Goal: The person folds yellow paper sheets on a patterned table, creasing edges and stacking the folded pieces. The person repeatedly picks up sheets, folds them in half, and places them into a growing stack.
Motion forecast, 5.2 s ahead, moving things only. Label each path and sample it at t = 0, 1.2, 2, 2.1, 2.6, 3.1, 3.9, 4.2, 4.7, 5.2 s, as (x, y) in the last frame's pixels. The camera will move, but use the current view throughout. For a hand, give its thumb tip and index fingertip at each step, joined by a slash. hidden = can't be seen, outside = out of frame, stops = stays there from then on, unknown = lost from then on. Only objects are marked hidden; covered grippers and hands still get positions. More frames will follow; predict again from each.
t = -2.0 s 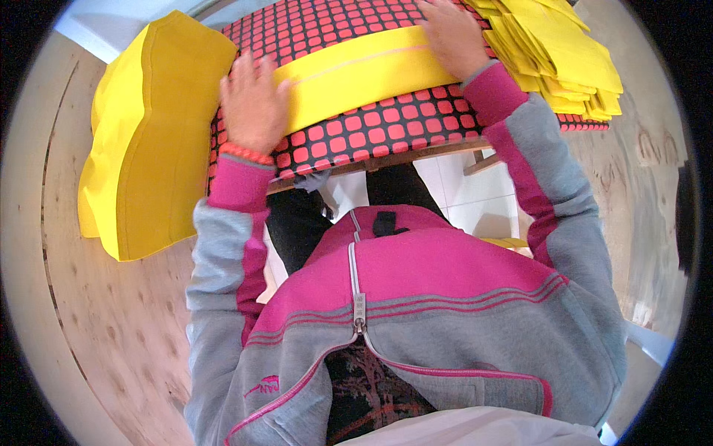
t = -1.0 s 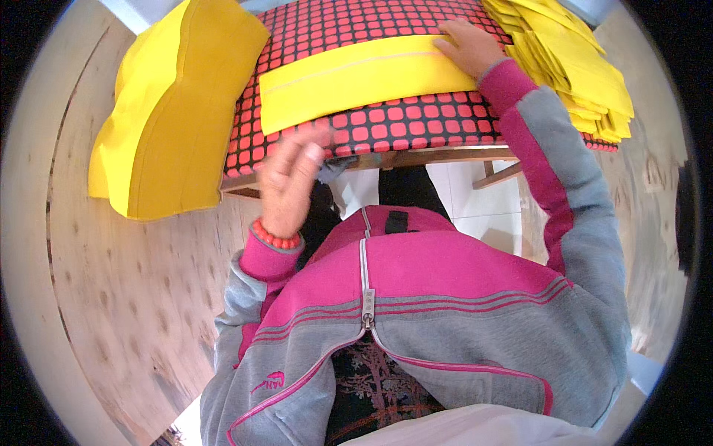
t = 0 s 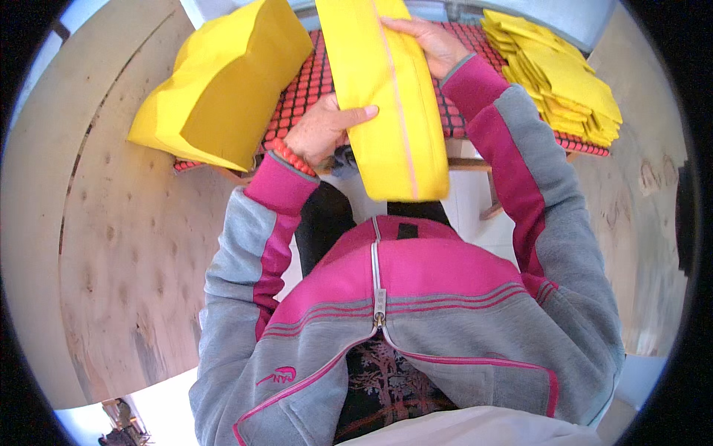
left hand: (373, 106)/(384, 95) (367, 113)/(351, 100) (402, 134)/(395, 96) (403, 137)/(396, 96) (403, 142)/(398, 96) (390, 118)/(392, 93) (418, 136)/(433, 98) (401, 189)/(423, 135) (340, 142)/(372, 159) (360, 139)/(378, 150)
right hand: (381, 19)/(362, 23) (415, 56)/(409, 64) (373, 86)/(355, 76) (374, 81)/(356, 72) (373, 49)/(363, 39) (370, 37)/(364, 33) (372, 48)/(363, 40) (371, 49)/(362, 41) (389, 7)/(383, 12) (438, 164)/(427, 167)

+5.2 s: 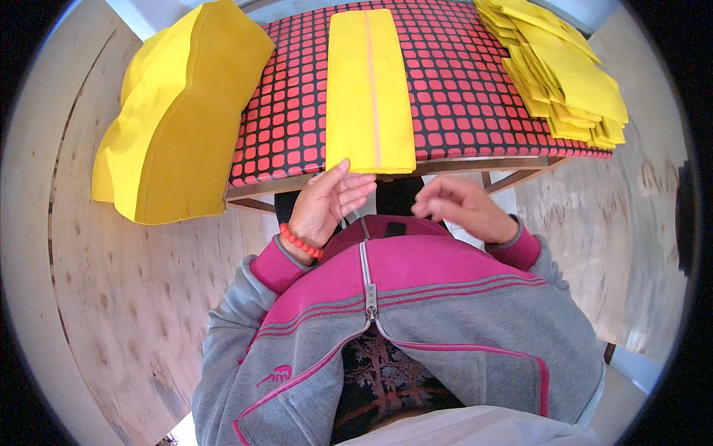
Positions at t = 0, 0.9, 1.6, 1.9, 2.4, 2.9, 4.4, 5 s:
folded yellow paper with pink stripe: (370, 87) (398, 105) (477, 129) (539, 69) (565, 47) (413, 104) (411, 71) (411, 71)
left hand: (339, 161)/(360, 168) (387, 185)/(407, 206) (394, 160)/(416, 181) (371, 184)/(391, 197) (417, 176)/(436, 187) (343, 57)/(359, 60) (412, 132)/(428, 95) (417, 128)/(424, 83)
right hand: (430, 194)/(417, 193) (419, 164)/(417, 147) (537, 193)/(527, 175) (621, 157)/(612, 133) (610, 146)/(595, 119) (489, 146)/(475, 126) (449, 166)/(458, 131) (422, 163)/(433, 118)

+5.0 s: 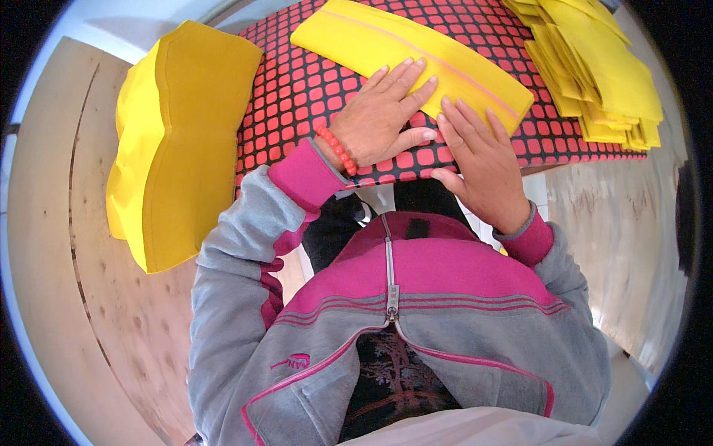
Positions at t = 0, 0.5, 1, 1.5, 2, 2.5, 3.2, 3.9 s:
folded yellow paper with pink stripe: (414, 58) (414, 58) (414, 58) (414, 58) (414, 58) (417, 64) (401, 90) (403, 115)
left hand: (428, 133)/(433, 78) (364, 62)/(343, 27) (313, 28)/(296, 7) (388, 77)/(382, 38) (360, 51)/(349, 21) (355, 51)/(371, 41) (405, 165)/(435, 181) (390, 189)/(416, 198)
right hand: (434, 174)/(445, 121) (433, 179)/(443, 120) (435, 177)/(445, 121) (413, 160)/(432, 105) (458, 188)/(489, 137) (504, 117)/(522, 90) (471, 195)/(464, 186) (471, 169)/(446, 164)

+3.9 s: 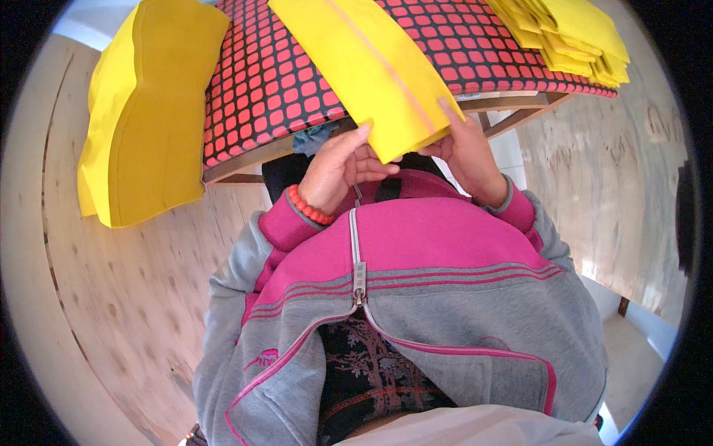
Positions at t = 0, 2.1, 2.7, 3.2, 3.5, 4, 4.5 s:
folded yellow paper with pink stripe: (368, 65) (315, 64) (314, 60) stops
left hand: (360, 124)/(388, 137) (263, 7)/(268, 3) (282, 13)/(286, 0) (291, 12)/outside (290, 10)/outside (301, 18)/outside (316, 22)/outside
right hand: (440, 100)/(414, 103) outside outside outside outside outside (287, 4)/outside

